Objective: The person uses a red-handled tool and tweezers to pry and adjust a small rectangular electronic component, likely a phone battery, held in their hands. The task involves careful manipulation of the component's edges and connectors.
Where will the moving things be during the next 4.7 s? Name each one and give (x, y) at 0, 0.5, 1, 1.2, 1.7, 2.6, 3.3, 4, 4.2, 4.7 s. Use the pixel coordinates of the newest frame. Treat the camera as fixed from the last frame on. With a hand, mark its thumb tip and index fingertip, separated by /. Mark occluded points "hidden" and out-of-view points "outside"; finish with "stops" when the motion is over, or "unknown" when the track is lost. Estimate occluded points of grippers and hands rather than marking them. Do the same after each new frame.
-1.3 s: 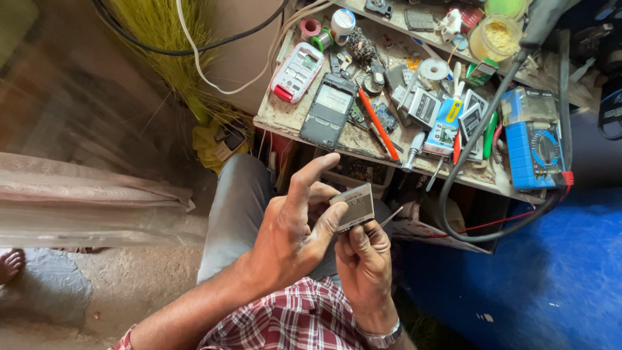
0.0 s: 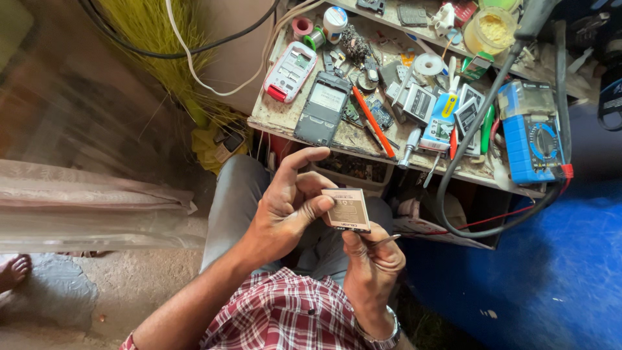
small rectangular phone battery: (346, 209) (347, 206) (351, 200) (355, 202) (358, 204) (323, 222) (331, 231) (320, 241) (317, 243) (321, 239)
metal tweezers: (383, 242) (384, 235) (385, 217) (386, 216) (389, 213) (364, 202) (374, 191) (363, 203) (359, 206) (365, 203)
left hand: (328, 201)/(322, 152) (329, 200)/(323, 152) (335, 195)/(327, 146) (341, 201)/(332, 149) (348, 206)/(343, 155) (328, 211)/(334, 199) (327, 208)/(340, 212) (318, 213)/(331, 217) (314, 216)/(328, 221) (316, 212)/(330, 215)
right hand: (348, 235)/(348, 227) (352, 235)/(350, 228) (356, 225)/(352, 223) (360, 225)/(356, 223) (361, 223)/(353, 216) (352, 216)/(339, 206) (357, 206)/(347, 204) (345, 220)/(337, 214) (341, 224)/(333, 219) (349, 218)/(341, 213)

